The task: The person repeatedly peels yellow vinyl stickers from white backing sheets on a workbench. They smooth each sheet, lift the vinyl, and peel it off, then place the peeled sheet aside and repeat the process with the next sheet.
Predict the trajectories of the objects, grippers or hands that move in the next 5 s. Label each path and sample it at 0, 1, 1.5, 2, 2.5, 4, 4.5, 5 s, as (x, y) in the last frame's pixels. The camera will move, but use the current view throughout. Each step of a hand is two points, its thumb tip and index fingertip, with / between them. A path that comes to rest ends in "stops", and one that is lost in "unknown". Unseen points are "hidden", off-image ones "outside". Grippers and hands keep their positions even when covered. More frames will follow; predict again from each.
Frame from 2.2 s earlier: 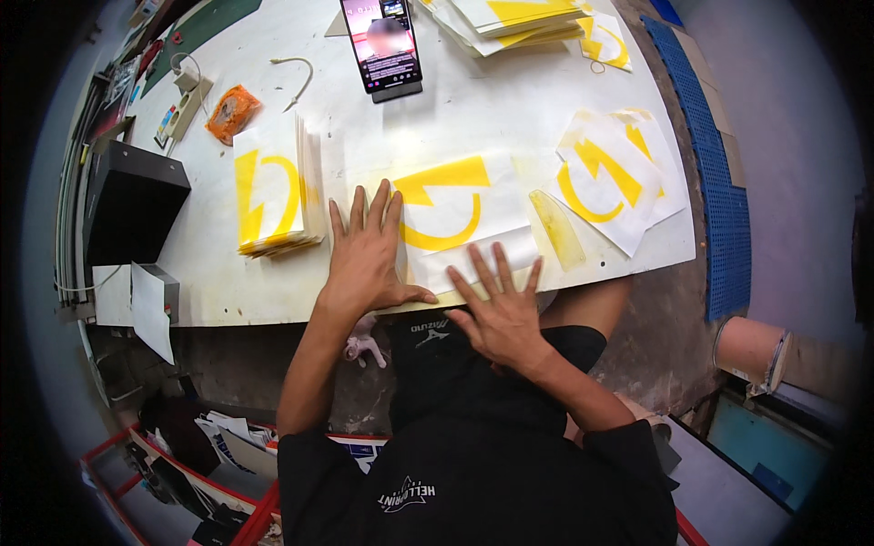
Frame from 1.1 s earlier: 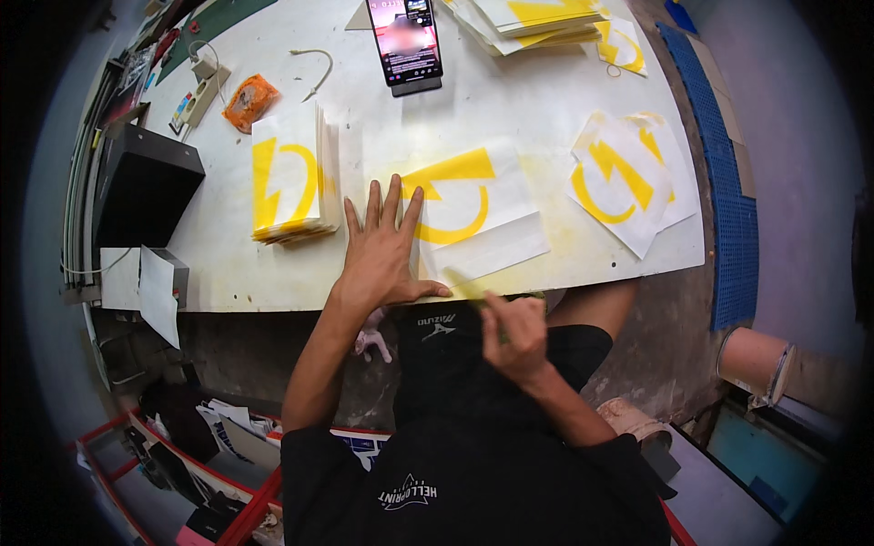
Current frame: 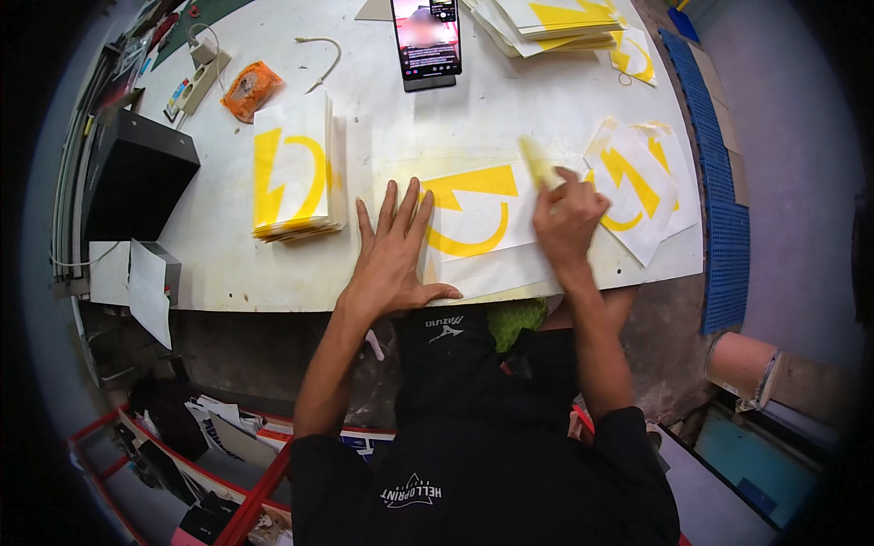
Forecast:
white paper sheet with yellow logo: (481, 229) (482, 241) (507, 274) (511, 309) (486, 298) (468, 218) (473, 219) (478, 216)
translucent yellow plastic scraper: (539, 169) (563, 171) stops
left hand: (452, 297)/(424, 192) (441, 284)/(444, 258) (447, 275)/(428, 247) (438, 296)/(436, 284) (383, 305)/(377, 295) (451, 263)/(451, 240) (441, 262)/(453, 240) (463, 284)/(455, 243)
right hand: (538, 190)/(547, 172) (521, 280)/(515, 269) (566, 244)/(554, 241) (583, 263)/(571, 253) (570, 273)/(559, 233) (503, 256)/(498, 237) (503, 263)/(493, 240) (495, 284)/(497, 249)

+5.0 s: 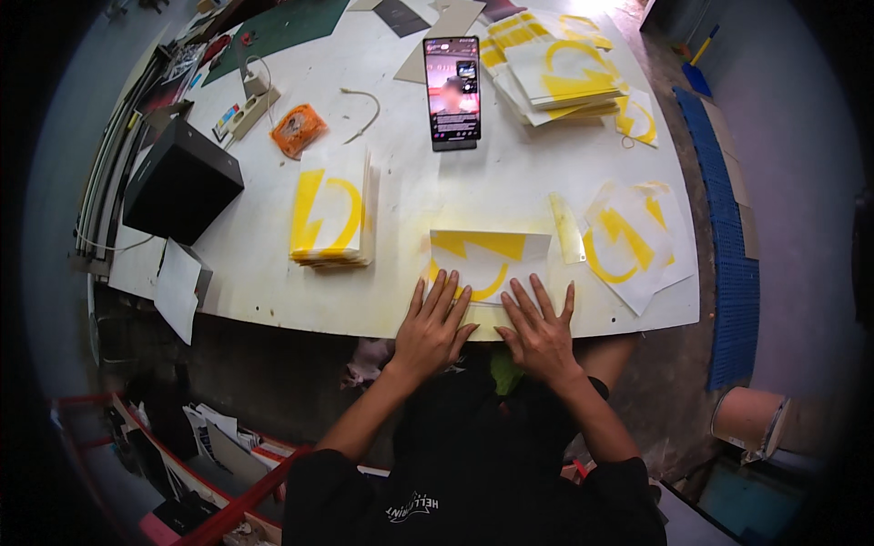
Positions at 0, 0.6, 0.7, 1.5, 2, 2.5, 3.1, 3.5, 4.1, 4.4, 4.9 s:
left hand: (471, 326)/(467, 288) (465, 330)/(458, 286) (465, 330)/(457, 289) (463, 330)/(458, 292) (464, 322)/(457, 292) (436, 303)/(437, 291) (437, 305)/(439, 291) (435, 307)/(427, 279) (498, 334)/(492, 301) (486, 318)/(482, 282) (486, 310)/(455, 258)
right hand: (500, 328)/(504, 296) (502, 329)/(508, 295) (502, 330)/(507, 297) (503, 330)/(508, 300) (503, 326)/(508, 302) (503, 306)/(505, 292) (532, 306)/(531, 293) (534, 304)/(532, 292) (485, 263)/(477, 242) (480, 246)/(480, 233) (526, 285)/(540, 251)

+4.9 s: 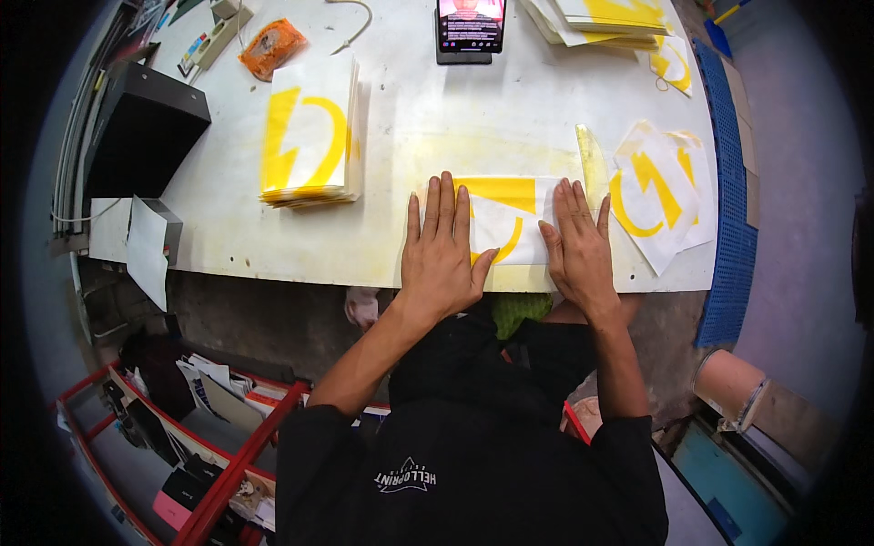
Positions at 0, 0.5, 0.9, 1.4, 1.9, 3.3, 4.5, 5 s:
translucent yellow plastic scraper: (591, 164) (583, 152) (581, 151) (583, 148) (524, 229) (507, 306) (504, 283) (500, 284)
right hand: (539, 227)/(557, 188) (564, 165)/(580, 163) (571, 162)/(592, 156) (576, 161)/(586, 159) (524, 242)/(528, 217) (528, 320)/(525, 309) (530, 305)/(520, 291) (524, 305)/(512, 287)

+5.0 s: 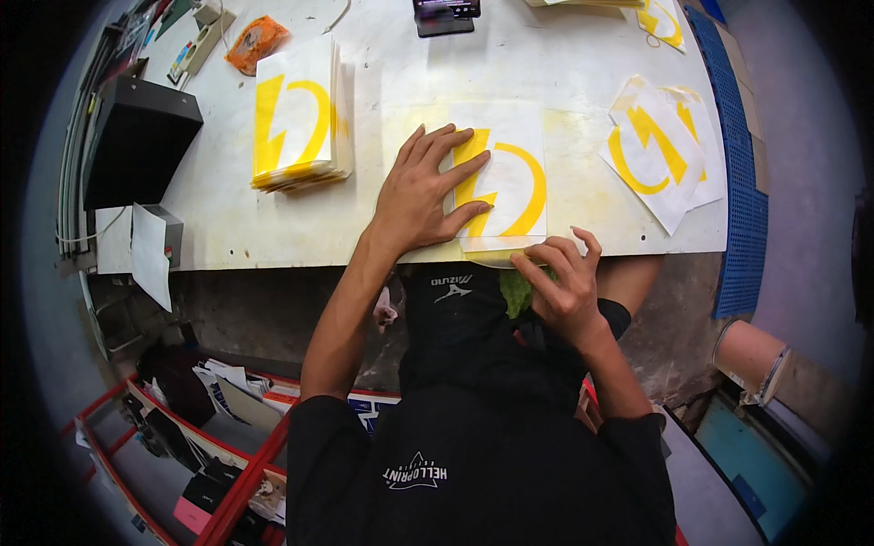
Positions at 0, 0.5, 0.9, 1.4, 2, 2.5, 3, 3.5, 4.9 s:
white paper sheet with yellow logo: (498, 175) (498, 173) (495, 164) (491, 156) (274, 33) (289, 114) stops
translucent yellow plastic scraper: (503, 250) (521, 205) (523, 246) (608, 200) (590, 186) (606, 176) stops
white paper sheet with yellow logo: (654, 152) (654, 152) (654, 152) (654, 152) (654, 152) (657, 148) (645, 145) (457, 201) (509, 224)
left hand: (484, 202)/(487, 157) (484, 222)/(488, 157) (479, 219)/(479, 156) (514, 235)/(516, 180) (263, 158)/(229, 139) (298, 191)/(307, 167) (448, 248)/(435, 186) (409, 209)/(415, 193) (442, 211)/(429, 188)
right hand: (532, 274)/(517, 255) (550, 223)/(540, 197) (518, 280)/(522, 253) (595, 217)/(599, 194) (583, 198)/(584, 174) (621, 191)/(638, 166) (651, 189)/(650, 175) (582, 222)/(593, 191) (575, 213)/(539, 207)

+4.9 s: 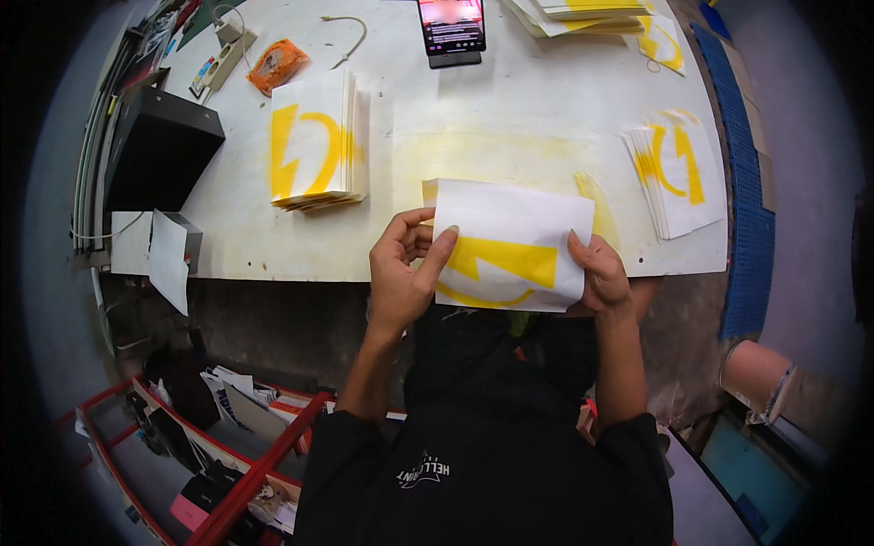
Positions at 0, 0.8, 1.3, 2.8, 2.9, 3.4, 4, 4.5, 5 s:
white paper sheet with yellow logo: (511, 247) (516, 209) (508, 189) (496, 196) (497, 197) (500, 198) (521, 201) stops
left hand: (449, 234)/(438, 213) (460, 214)/(476, 193) (469, 228)/(460, 171) (444, 284)/(435, 244) (442, 287)/(426, 247) (456, 281)/(450, 248) (481, 288)/(480, 259) (485, 292)/(482, 261) (477, 264)/(473, 249)
right hand: (575, 237)/(541, 231) (585, 204)/(559, 189) (551, 234)/(560, 196) (507, 278)/(508, 250) (507, 277)/(508, 250) (530, 286)/(538, 254) (481, 238)/(482, 195) unknown

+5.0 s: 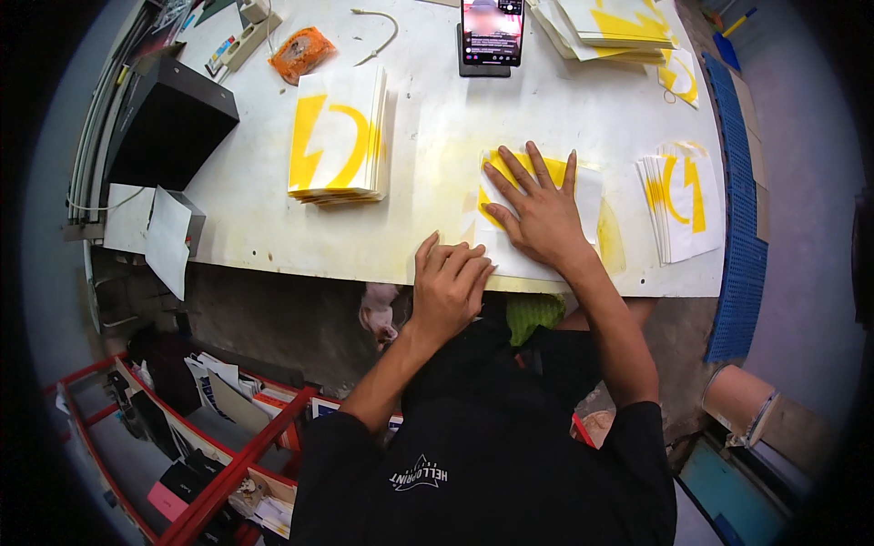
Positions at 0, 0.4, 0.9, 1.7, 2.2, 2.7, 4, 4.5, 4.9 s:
translucent yellow plastic scraper: (610, 236) (610, 236) (610, 236) (546, 264) (498, 203) (623, 183) stops
white paper sheet with yellow logo: (537, 216) (530, 213) (528, 215) (525, 214) (531, 214) (525, 217) (526, 227) stops
left hand: (488, 273)/(485, 259) (482, 274)/(483, 182) (483, 283)/(469, 166) (491, 287)/(465, 177) (490, 291)/(465, 173) (497, 256)/(496, 172) (471, 272)/(495, 249) (478, 286)/(487, 262) (477, 284)/(486, 264)
right hand: (489, 207)/(488, 166) (482, 204)/(498, 145) (595, 202)/(626, 173) (549, 293)/(558, 280) (504, 233)/(507, 205) (571, 235)/(582, 203) (546, 280)/(544, 255) (541, 292)/(544, 267) (541, 290)/(544, 268)

